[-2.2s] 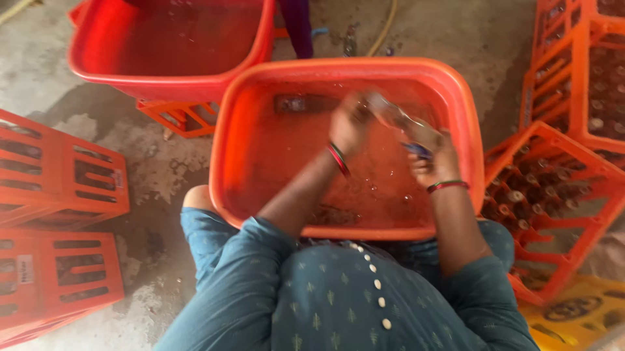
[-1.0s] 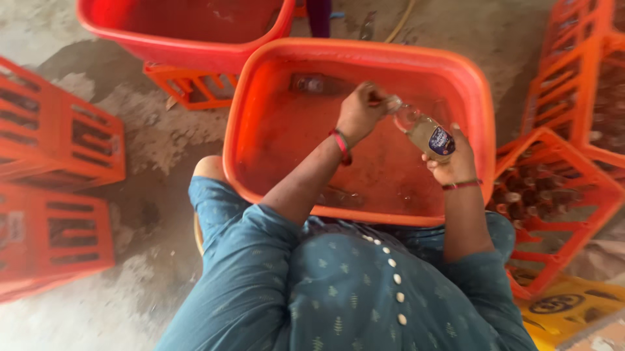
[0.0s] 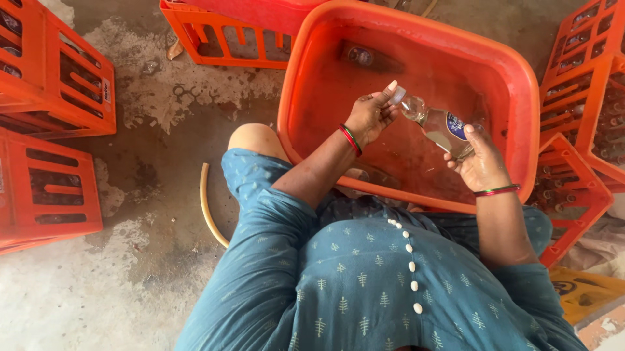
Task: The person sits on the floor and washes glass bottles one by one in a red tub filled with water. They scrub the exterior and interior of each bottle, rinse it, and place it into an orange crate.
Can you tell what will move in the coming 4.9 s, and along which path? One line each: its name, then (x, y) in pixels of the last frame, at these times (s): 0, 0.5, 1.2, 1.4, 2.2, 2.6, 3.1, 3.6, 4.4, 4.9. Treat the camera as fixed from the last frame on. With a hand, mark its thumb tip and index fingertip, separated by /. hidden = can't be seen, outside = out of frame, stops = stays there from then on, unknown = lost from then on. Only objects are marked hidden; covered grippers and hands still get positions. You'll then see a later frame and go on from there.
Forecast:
clear glass bottle with white top and blue label: (436, 126) (429, 124) (454, 121) (462, 119) (440, 122) (438, 116) (437, 109) (439, 107) (436, 106) (433, 113)
left hand: (390, 83)/(387, 96) (393, 81)/(396, 92) (373, 139)/(361, 120) (370, 126)/(367, 126) (409, 99)/(419, 105) (406, 93)/(415, 101) (402, 86)/(413, 99) (401, 83)/(413, 99) (398, 82)/(410, 95) (405, 92)/(415, 97)
right hand: (474, 127)/(464, 129) (465, 122)/(441, 127) (498, 121)/(474, 124) (508, 119)/(482, 122) (486, 119)/(461, 121) (480, 117)/(459, 113) (486, 113)/(467, 107) (486, 109)/(467, 103) (488, 111)/(474, 100) (493, 120)/(474, 111)

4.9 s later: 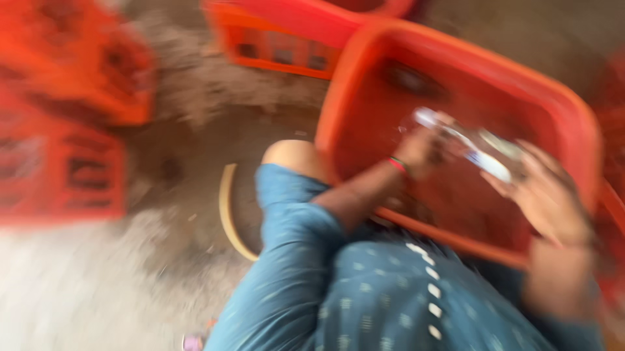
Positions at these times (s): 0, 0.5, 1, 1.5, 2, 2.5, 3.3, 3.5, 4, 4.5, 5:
clear glass bottle with white top and blue label: (472, 146) (468, 135) (465, 148) (474, 157) (480, 149) (481, 146) (507, 137) (514, 135) (482, 143) (481, 137) (482, 137)
left hand: (445, 121)/(453, 127) (437, 111)/(445, 117) (436, 116)/(442, 127) (440, 124)/(446, 134) (445, 121)/(449, 135) (446, 118)/(453, 132) (448, 117)/(458, 130) (452, 120)/(466, 131) (450, 114)/(460, 118) (425, 107)/(445, 123) (427, 109)/(447, 125)
right hand: (537, 164)/(517, 151) (521, 151)/(506, 150) (514, 165)/(504, 148) (519, 171)/(514, 156) (526, 169)/(523, 151) (530, 164)/(531, 146) (570, 141)/(560, 138) (581, 141)/(566, 138) (520, 157)/(491, 144) (531, 151)/(518, 139) (535, 150)/(524, 139)

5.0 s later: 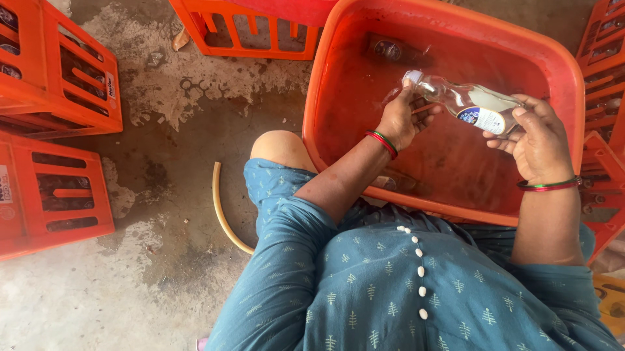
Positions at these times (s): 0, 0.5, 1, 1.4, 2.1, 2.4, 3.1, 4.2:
clear glass bottle with white top and blue label: (466, 102) (468, 101) (478, 100) (464, 122) (404, 130) (405, 130) (447, 120) (503, 98)
left hand: (406, 78)/(429, 93) (407, 80)/(427, 94) (411, 77)/(435, 95) (425, 95)/(437, 104) (397, 126)/(400, 116) (401, 131)/(407, 123) (406, 87)/(418, 103) (425, 80)/(423, 108)
right hand: (521, 110)/(510, 98) (524, 108)/(517, 95) (535, 102)/(532, 92) (491, 142)/(502, 119) (402, 154)/(405, 150) (402, 155)/(409, 149) (456, 142)/(455, 119) (549, 78)/(521, 110)

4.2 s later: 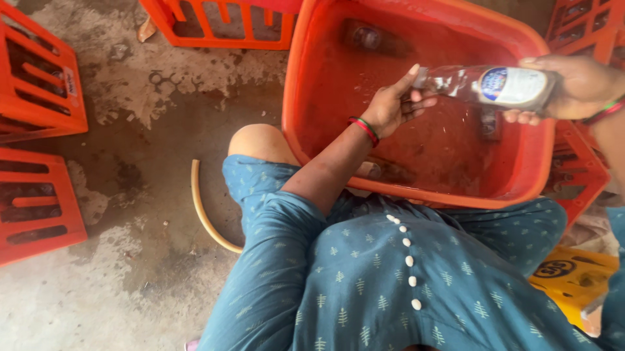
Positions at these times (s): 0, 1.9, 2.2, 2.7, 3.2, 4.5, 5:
glass soda bottle with blue label: (376, 40) (376, 40) (376, 40) (328, 67) (337, 86) (425, 133) (405, 123)
left hand: (410, 68)/(408, 97) (347, 116)/(340, 100) (326, 90)/(324, 69) (321, 68)/(320, 57) (328, 93)/(338, 65) (385, 128)/(381, 117) (372, 92)/(359, 81)

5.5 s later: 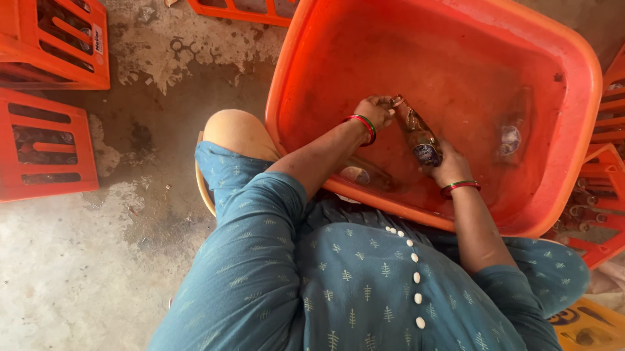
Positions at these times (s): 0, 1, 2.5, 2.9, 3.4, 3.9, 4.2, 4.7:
glass soda bottle with blue label: (417, 134) (417, 136) (456, 121) (476, 123) (454, 117) (456, 126) (455, 130) (446, 131)
left hand: (391, 112)/(392, 100) (391, 109)/(395, 102) (430, 63)/(430, 66) (429, 72)/(428, 60) (426, 66)/(424, 56) (436, 74)/(426, 68) (410, 80)/(400, 68) (397, 89)/(399, 93)
right hand: (420, 169)/(438, 139) (424, 173)/(440, 149) (503, 120)/(484, 118) (508, 117)/(480, 112) (494, 120)/(467, 120) (502, 135)/(481, 128) (513, 134)/(505, 133) (490, 133)/(497, 124)

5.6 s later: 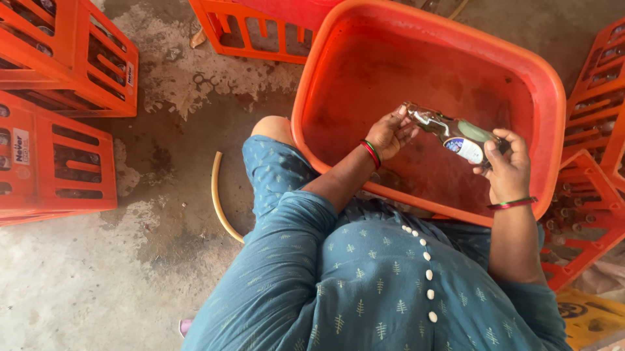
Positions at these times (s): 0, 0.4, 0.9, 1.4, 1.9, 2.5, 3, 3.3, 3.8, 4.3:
glass soda bottle with blue label: (456, 135) (458, 130) (456, 131) (443, 144) (433, 123) (414, 97) (409, 100) (411, 102) (408, 102) (415, 147)
left hand: (402, 106)/(409, 110) (403, 110)/(408, 110) (399, 111)/(406, 113) (414, 115)/(421, 122) (434, 124)/(425, 109) (424, 133)/(406, 125) (422, 135)/(408, 125) (419, 133)/(409, 124) (420, 134)/(407, 125) (396, 107)/(391, 104)
right hand: (488, 142)/(496, 132) (491, 140)/(501, 128) (489, 139)/(500, 126) (455, 170)/(466, 140) (433, 150)/(451, 128) (408, 122)/(427, 99) (406, 125)/(422, 106) (407, 129)/(423, 113) (397, 123)/(415, 102) (424, 175)/(427, 148)

